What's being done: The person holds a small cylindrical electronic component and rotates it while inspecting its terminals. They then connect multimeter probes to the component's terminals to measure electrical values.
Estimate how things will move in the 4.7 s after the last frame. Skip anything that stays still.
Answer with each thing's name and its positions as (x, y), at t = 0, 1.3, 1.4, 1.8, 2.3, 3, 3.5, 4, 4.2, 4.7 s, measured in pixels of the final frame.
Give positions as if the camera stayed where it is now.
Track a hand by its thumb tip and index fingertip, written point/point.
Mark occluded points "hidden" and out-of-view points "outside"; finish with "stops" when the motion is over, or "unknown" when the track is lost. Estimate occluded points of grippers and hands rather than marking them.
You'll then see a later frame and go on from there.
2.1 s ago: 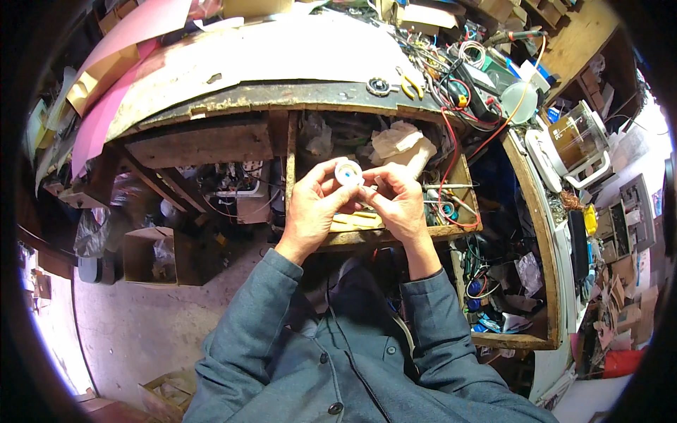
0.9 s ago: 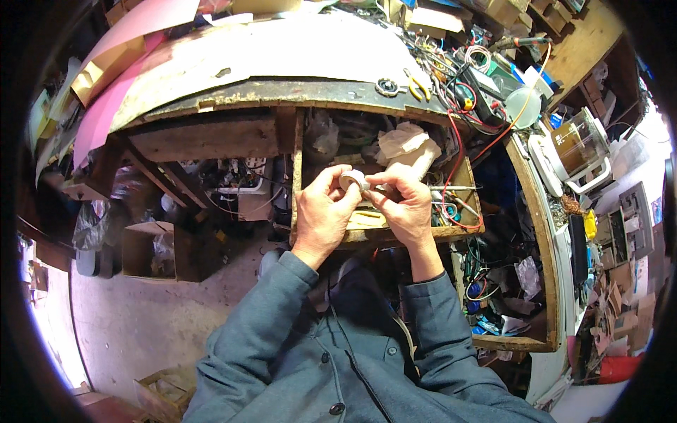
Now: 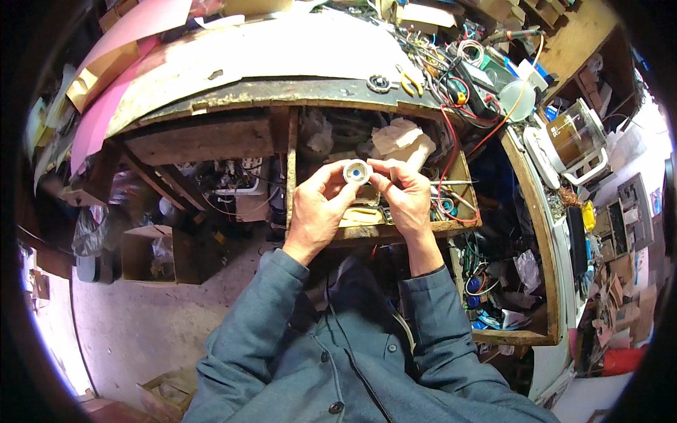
right hand: (367, 178)/(369, 165) (361, 178)/(369, 180) stops

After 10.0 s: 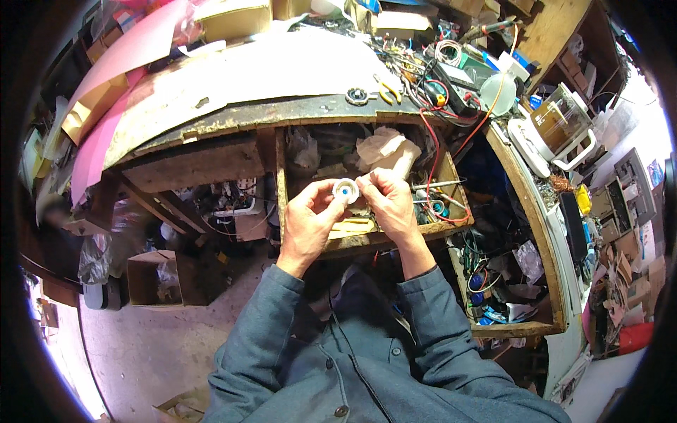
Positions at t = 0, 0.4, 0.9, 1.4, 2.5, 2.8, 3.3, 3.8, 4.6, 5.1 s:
black round disc cap: (358, 96) (358, 96) (358, 96) (357, 95) (351, 158) (349, 179) (349, 177) (352, 180) (346, 188) (345, 187)
metal tweezers: hidden (364, 195) (374, 82) (368, 86) (377, 168) (379, 172) (373, 174) (362, 190) (357, 196) (366, 190)
right hand: (357, 183)/(358, 191) (366, 173)/(363, 181) (365, 91)/(368, 85) (362, 91)/(365, 82) (358, 169)/(361, 165) (355, 178)/(359, 175) (354, 178)/(359, 172) (355, 189)/(354, 167) (354, 197)/(345, 177) (359, 191)/(354, 178)

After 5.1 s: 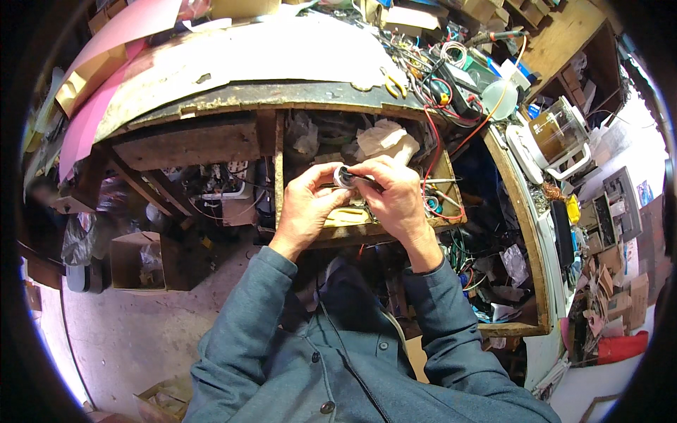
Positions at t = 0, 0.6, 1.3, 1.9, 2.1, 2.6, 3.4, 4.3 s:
metal tweezers: (366, 180) (370, 177) (369, 181) (367, 184) (368, 183) (379, 160) (397, 186) (391, 184)
right hand: (358, 181)/(355, 168) (363, 181)/(363, 167) (360, 184)/(361, 171) (361, 186)/(357, 170) (361, 186)/(358, 169) (360, 166)/(360, 162) (376, 186)/(381, 178) (368, 183)/(375, 177)

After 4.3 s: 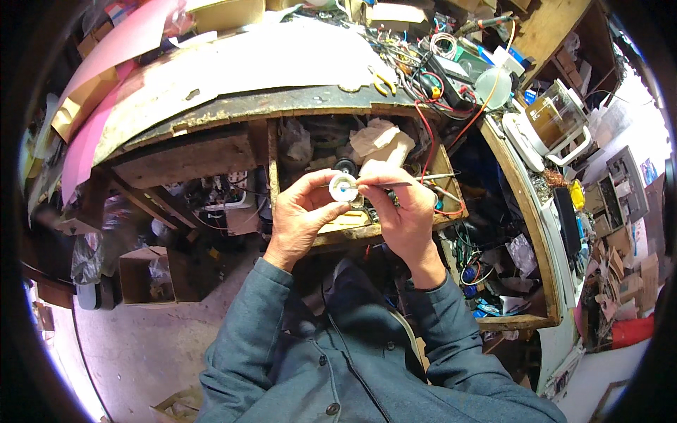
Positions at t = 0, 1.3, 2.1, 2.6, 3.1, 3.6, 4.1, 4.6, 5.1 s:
black round disc cap: (345, 167) (348, 169) (354, 167) (353, 176) (351, 182) stops
metal tweezers: (385, 185) (380, 167) (382, 159) (378, 185) (377, 188) (374, 191) (371, 194) (372, 189) (374, 188)
right hand: (361, 186)/(367, 180) (359, 175)/(364, 172) (360, 171)/(363, 169) (362, 182)/(365, 174) (361, 189)/(363, 179) stops

